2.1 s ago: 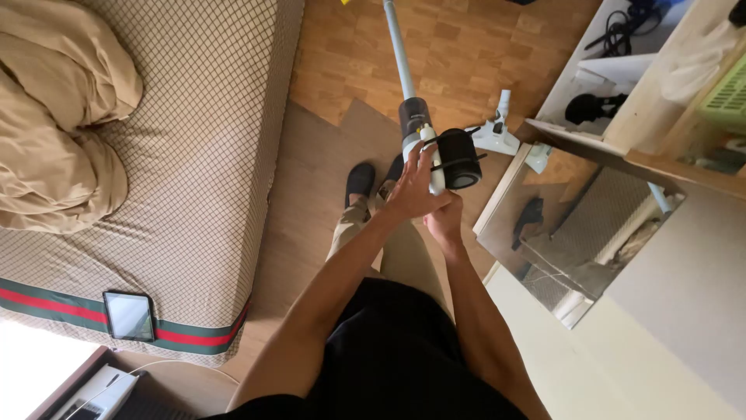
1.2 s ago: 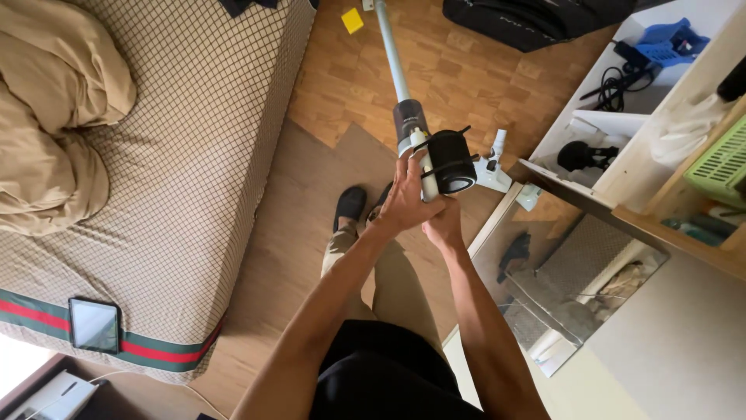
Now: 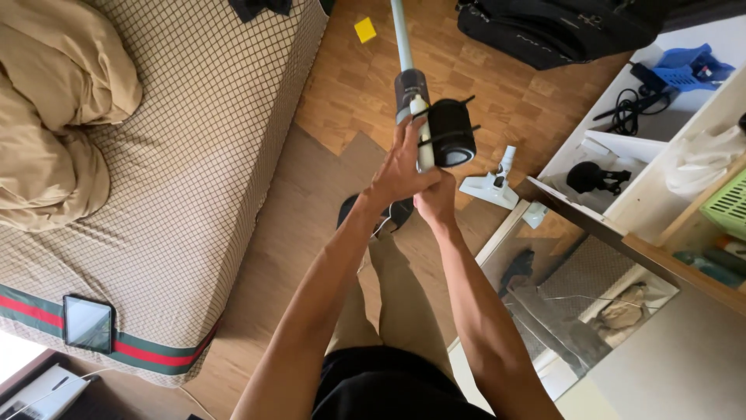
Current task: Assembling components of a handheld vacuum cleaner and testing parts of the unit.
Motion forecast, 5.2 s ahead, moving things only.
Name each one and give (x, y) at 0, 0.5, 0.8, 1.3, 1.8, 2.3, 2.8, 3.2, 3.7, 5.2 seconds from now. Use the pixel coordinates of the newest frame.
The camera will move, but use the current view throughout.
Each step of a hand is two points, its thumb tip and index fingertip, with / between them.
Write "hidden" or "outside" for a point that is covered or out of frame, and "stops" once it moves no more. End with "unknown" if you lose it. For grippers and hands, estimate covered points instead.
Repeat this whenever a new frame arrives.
white stick vacuum with tube: (411, 89) (395, 80) (387, 96) (303, 121) (253, 200) (264, 257) (289, 282) (325, 257) (399, 273) (560, 235)
small pale blue brush nozzle: hidden hidden hidden hidden (215, 78) (220, 130) (241, 155) (283, 132) (407, 139) (652, 135)
left hand: (434, 172)/(422, 114) (421, 161)/(403, 104) (425, 175)/(400, 113) (332, 192)/(313, 128) (274, 285)/(262, 229) (282, 350)/(273, 295) (314, 381)/(300, 323) (347, 351)/(331, 297) (404, 370)/(403, 311) (529, 317)/(553, 269)
right hand: (415, 174)/(414, 187) (404, 168)/(405, 182) (402, 179)/(400, 194) (318, 190)/(317, 201) (261, 276)/(258, 285) (274, 341)/(275, 345) (311, 370)/(308, 379) (344, 340)/(341, 344) (393, 354)/(385, 362) (519, 302)/(501, 303)

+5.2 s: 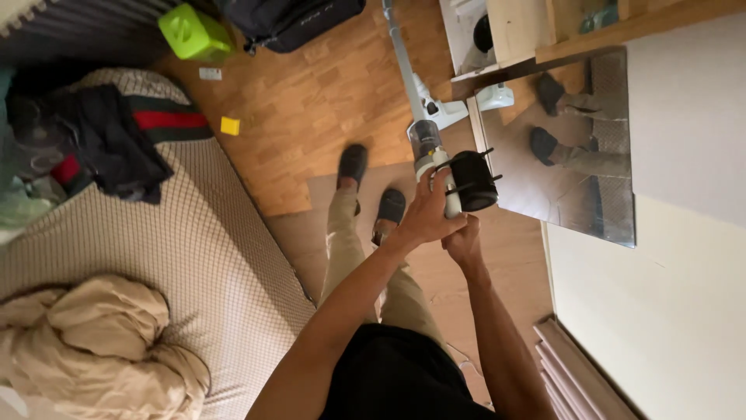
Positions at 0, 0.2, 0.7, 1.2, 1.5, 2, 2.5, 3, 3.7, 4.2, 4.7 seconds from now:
white stick vacuum with tube: (424, 138) (419, 106) (411, 35) (422, 24) (427, 19) (425, 10) (416, 36) (427, 105) (449, 189) (439, 229) (398, 263)
small pale blue brush nozzle: (388, 12) outside hidden hidden hidden hidden hidden outside (478, 62) (473, 114) (444, 159)
left hand: (464, 218)/(446, 166) (456, 187)/(436, 136) (449, 119)/(430, 62) (461, 115)/(444, 58) (461, 104)/(448, 47) (454, 101)/(445, 40) (424, 121)/(421, 64) (425, 192)/(427, 139) (445, 273)/(448, 221) (434, 307)/(441, 256) (380, 341)/(392, 289)
right hand: (448, 214)/(441, 226) (442, 185)/(435, 201) (437, 127)/(430, 139) (443, 119)/(438, 121) (446, 111)/(438, 124) (441, 106)/(434, 126) (407, 135)/(406, 150) (405, 194)/(406, 201) (425, 267)/(423, 273) (416, 296)/(412, 298) (365, 328)/(362, 325)

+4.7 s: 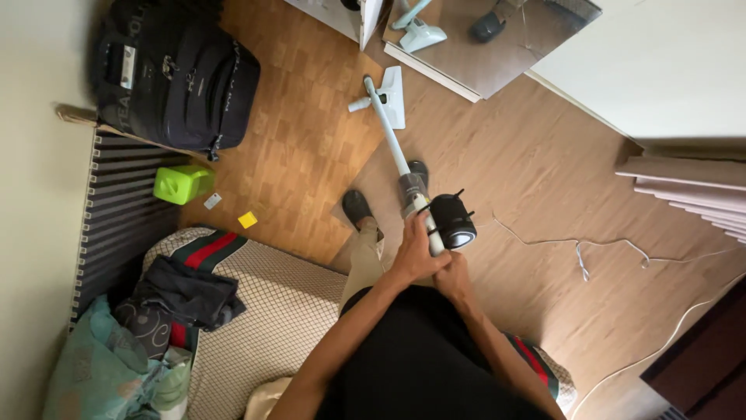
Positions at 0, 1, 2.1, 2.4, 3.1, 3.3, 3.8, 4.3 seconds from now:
white stick vacuum with tube: (413, 189) (392, 158) (424, 166) (445, 172) (503, 193) (518, 201) (546, 220) (560, 235)
small pale blue brush nozzle: (371, 86) (386, 57) (398, 52) (417, 57) (479, 80) (499, 87) (535, 108) (556, 123)
left hand: (448, 254)/(423, 210) (412, 219)/(403, 176) (435, 240)/(416, 198) (458, 246)/(439, 205) (520, 267)/(501, 224) (535, 276)/(518, 234) (562, 297)/(547, 254) (575, 314)/(561, 269)
right hand: (435, 258)/(432, 259) (392, 220)/(387, 224) (430, 240)/(427, 242) (452, 248)/(448, 249) (511, 267)/(505, 268) (525, 276)/(520, 276) (544, 298)/(543, 300) (557, 311)/(557, 313)

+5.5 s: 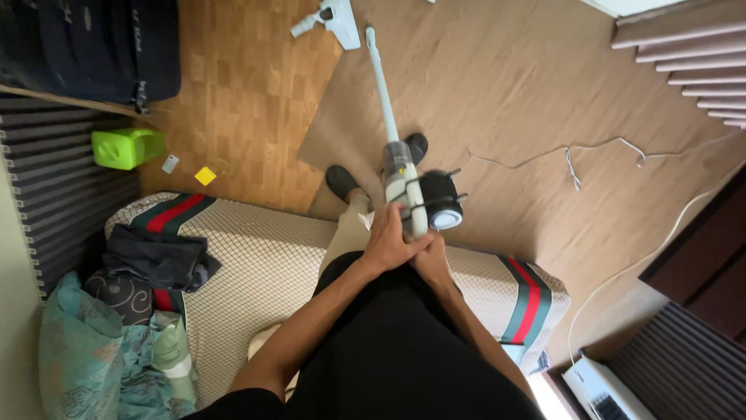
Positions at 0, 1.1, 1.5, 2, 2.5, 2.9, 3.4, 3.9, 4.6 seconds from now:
white stick vacuum with tube: (399, 160) (324, 163) (323, 163) (326, 156) (301, 152) (303, 148) (307, 146) (308, 154) (302, 138)
small pale blue brush nozzle: (371, 39) (322, 34) outside hidden hidden hidden (384, 50) (403, 49) (432, 67)
left hand: (430, 238)/(404, 204) (334, 207)/(326, 219) (321, 214)/(311, 221) (307, 191)/(298, 195) (264, 193)/(258, 192) (263, 188)/(259, 185) (262, 176)/(261, 170) (272, 179)/(268, 178) (361, 119)/(359, 112)
right hand: (408, 235)/(404, 234) (326, 225)/(325, 227) (358, 154)/(344, 138) (342, 137)/(316, 123) (325, 117)/(315, 111) (327, 118)/(319, 114) (331, 122)/(326, 116) (333, 121)/(330, 119) (402, 104)/(398, 92)

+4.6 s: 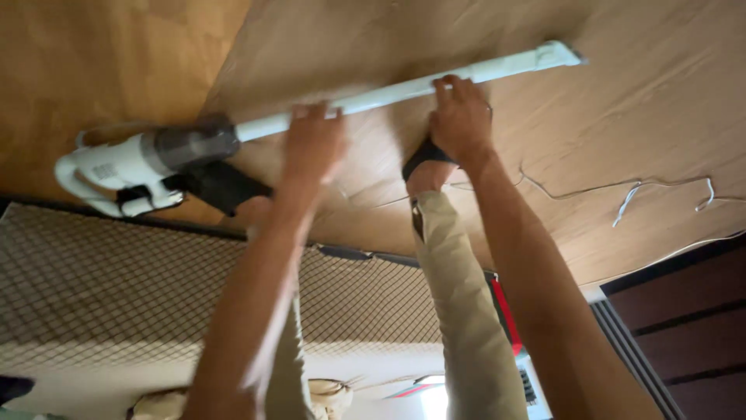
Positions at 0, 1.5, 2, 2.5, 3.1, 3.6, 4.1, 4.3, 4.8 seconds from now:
white stick vacuum with tube: (196, 144) (216, 141) (225, 142) (217, 137) (196, 143) stops
small pale blue brush nozzle: (542, 58) (567, 83) (577, 61) (600, 42) (570, 40) stops
wide white vacuum floor head: hidden hidden hidden hidden hidden hidden hidden outside (617, 18)
left hand: (338, 131)/(336, 111) (461, 105)/(457, 101) (460, 92)/(453, 85) (445, 88)/(447, 54) (339, 47)/(314, 19) outside outside outside (449, 116)/(445, 73)
right hand: (436, 114)/(434, 83) (508, 105)/(504, 91) (551, 68)/(559, 47) (559, 60)/(564, 24) (391, 14)/outside outside outside outside (537, 90)/(583, 65)

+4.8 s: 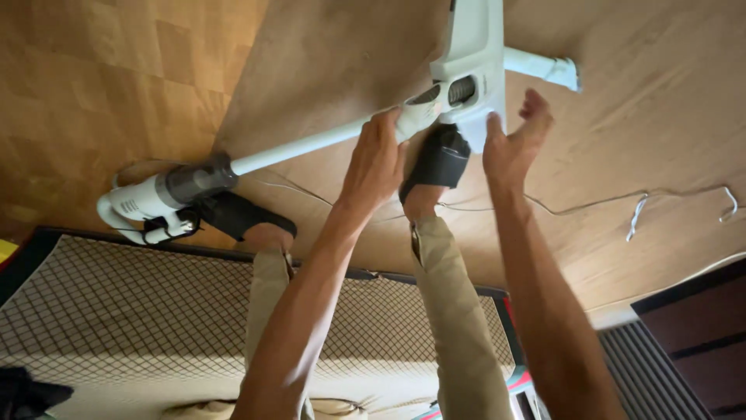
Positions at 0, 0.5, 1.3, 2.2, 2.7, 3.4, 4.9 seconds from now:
white stick vacuum with tube: (200, 180) (200, 180) (202, 174) (173, 164) (174, 159) (130, 163) (163, 168)
wide white vacuum floor head: (471, 72) (459, 88) (438, 72) (518, 40) (538, 20) outside (498, 3)
left hand: (406, 144)/(397, 108) (417, 181)/(409, 133) (224, 189)/(206, 153) (180, 189)/(179, 158) (177, 185)/(173, 150) (140, 189)/(126, 161) (195, 182)/(190, 148)
right hand: (493, 116)/(530, 92) (429, 122)/(413, 125) (420, 92)/(406, 97) (479, 25)/(473, 24) outside (457, 13)/(445, 13) (436, 36)/(427, 34)

